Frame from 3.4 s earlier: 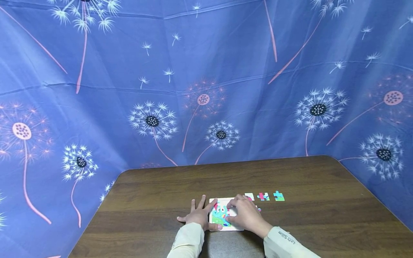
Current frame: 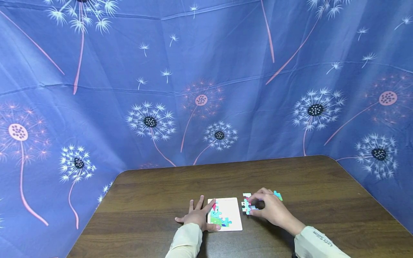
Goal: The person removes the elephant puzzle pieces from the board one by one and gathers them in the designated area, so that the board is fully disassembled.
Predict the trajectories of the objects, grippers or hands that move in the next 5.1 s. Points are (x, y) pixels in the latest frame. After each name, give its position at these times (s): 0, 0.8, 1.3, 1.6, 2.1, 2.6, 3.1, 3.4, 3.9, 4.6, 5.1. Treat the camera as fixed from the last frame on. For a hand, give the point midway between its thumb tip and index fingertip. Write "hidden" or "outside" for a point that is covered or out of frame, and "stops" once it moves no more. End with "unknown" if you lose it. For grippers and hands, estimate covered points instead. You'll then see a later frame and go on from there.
blue, white and pink puzzle piece: (247, 207) (259, 207) (262, 208) (264, 209) stops
right hand: (253, 211) (265, 210) (269, 212) (272, 213) (273, 214) (273, 212) (271, 210) (265, 209) (253, 212) (242, 218) (235, 223)

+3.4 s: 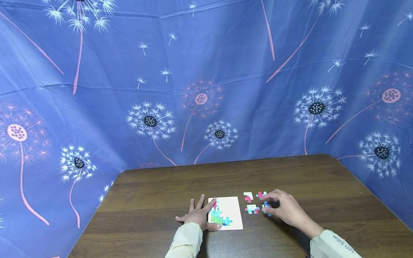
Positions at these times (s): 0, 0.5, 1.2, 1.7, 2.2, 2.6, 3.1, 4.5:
green and blue puzzle piece: (226, 221) (226, 221) (226, 221) (226, 221) (226, 221) (226, 220) (229, 218) (241, 209)
right hand: (266, 209) (254, 212) (243, 217) (236, 222) (231, 226) (231, 226) (235, 222) (246, 213)

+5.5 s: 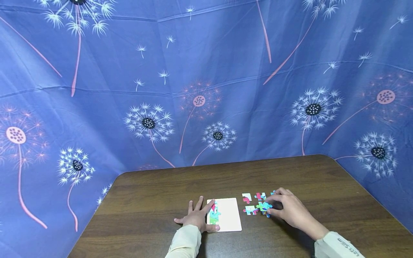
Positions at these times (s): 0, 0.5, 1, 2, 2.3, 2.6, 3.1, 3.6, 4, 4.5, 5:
green and blue puzzle piece: (264, 206) (275, 206) (281, 208) stops
right hand: (270, 210) (283, 209) (289, 211) (276, 213) (262, 214) (249, 218) (240, 218) (240, 219) (240, 218) (238, 218) (225, 213)

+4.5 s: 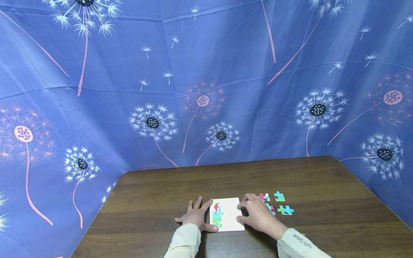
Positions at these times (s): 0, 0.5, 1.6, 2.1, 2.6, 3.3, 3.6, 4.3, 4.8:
yellow and red puzzle piece: (216, 206) (216, 206) (217, 207) (217, 207) (218, 207) (219, 207) (222, 207) (234, 209) (245, 214)
right hand: (241, 218) (228, 213) (223, 213) (225, 213) (224, 211) (225, 211) (228, 210) (239, 212) (250, 218)

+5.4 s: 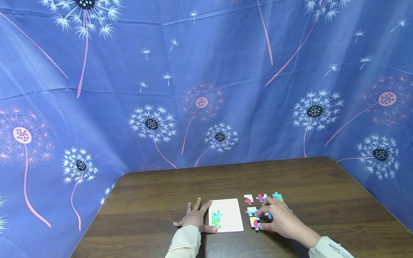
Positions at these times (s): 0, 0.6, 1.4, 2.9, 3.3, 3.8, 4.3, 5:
right hand: (262, 227) (263, 234) (253, 221) (221, 219) stops

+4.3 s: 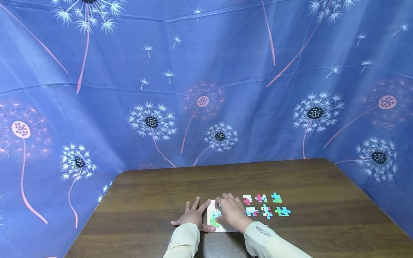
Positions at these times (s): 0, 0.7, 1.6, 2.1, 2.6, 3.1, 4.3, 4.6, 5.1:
light blue puzzle piece: (216, 214) (215, 215) (218, 212) (222, 212) (225, 213) (233, 212) (261, 216) (268, 221) (273, 228)
right hand: (220, 218) (220, 220) (225, 215) (227, 217) (230, 218) (237, 216) (267, 221) (274, 225) (280, 234)

